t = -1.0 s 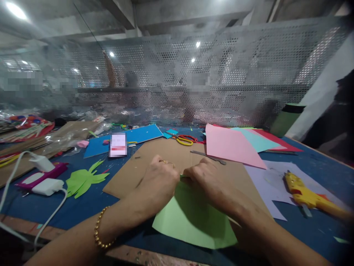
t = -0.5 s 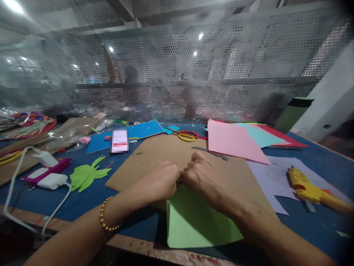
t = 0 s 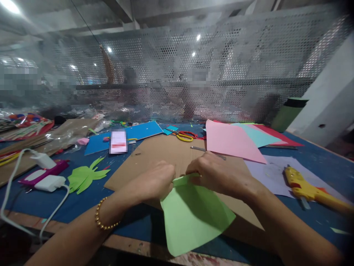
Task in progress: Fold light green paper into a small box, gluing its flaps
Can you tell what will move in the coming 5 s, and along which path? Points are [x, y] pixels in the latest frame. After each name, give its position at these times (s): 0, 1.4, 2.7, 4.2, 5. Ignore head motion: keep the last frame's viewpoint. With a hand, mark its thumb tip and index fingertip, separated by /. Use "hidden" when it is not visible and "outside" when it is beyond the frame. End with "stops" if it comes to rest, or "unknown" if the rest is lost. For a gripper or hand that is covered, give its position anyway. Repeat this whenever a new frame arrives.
light green paper sheet: [195, 214] [198, 224] [195, 222] [193, 221] [190, 218]
left hand: [171, 184]/[165, 191] [174, 185]/[162, 192] [179, 181]/[171, 190] [177, 180]/[171, 189] [171, 180]/[161, 188]
right hand: [193, 178]/[190, 180] [194, 178]/[197, 186] [194, 178]/[197, 185] unknown

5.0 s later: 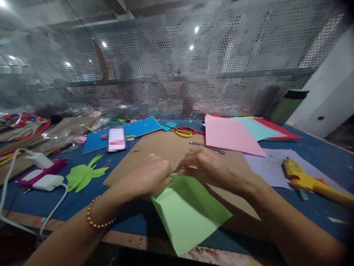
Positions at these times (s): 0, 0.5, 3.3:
light green paper sheet: [189, 212] [185, 166] [185, 176]
yellow hot glue gun: [304, 180] [304, 180] [215, 162]
left hand: [170, 176]/[160, 184] [172, 156]/[166, 165] [174, 153]/[165, 163]
right hand: [182, 166]/[186, 172] [198, 137]/[196, 148] [215, 180]/[200, 172]

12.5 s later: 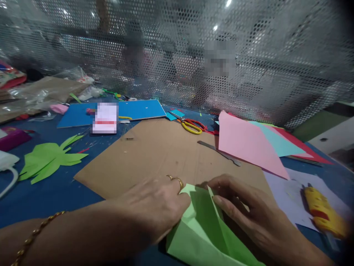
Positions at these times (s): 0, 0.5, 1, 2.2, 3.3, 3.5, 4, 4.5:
left hand: [177, 214]/[175, 214] [179, 207]/[184, 213] [182, 204]/[184, 209] [181, 213]/[194, 207] [186, 214]/[196, 206] [185, 213]/[195, 209] [182, 183]/[186, 188] [177, 186]/[174, 182]
right hand: [215, 195]/[209, 193] [211, 203]/[203, 209] [212, 205]/[211, 218] [224, 191]/[216, 194] [216, 189]/[226, 199] [216, 194]/[213, 201] [197, 195]/[196, 207] [199, 191]/[198, 200]

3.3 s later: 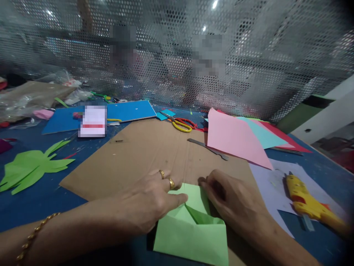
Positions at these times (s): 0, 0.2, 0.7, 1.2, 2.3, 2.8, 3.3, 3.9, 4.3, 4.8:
left hand: [175, 209]/[184, 202] [174, 208]/[183, 204] [169, 180]/[174, 185] [166, 184]/[163, 180] [159, 189]/[160, 191] [160, 185]/[160, 188] [165, 185]/[162, 189] [161, 180]/[163, 188] [162, 185]/[160, 189] [162, 183]/[162, 187]
right hand: [204, 184]/[213, 193] [201, 188]/[199, 195] [185, 191]/[185, 202] [187, 187]/[187, 196] [180, 184]/[171, 183] [181, 184]/[170, 179] [181, 187]/[170, 182] [182, 188]/[171, 186] stops

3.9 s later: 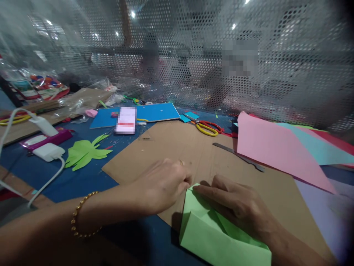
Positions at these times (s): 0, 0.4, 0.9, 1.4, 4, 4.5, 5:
left hand: [186, 181]/[188, 190] [187, 186]/[185, 190] [187, 185]/[186, 188] [187, 187]/[190, 192] [185, 189]/[180, 205] [180, 175]/[177, 190] unknown

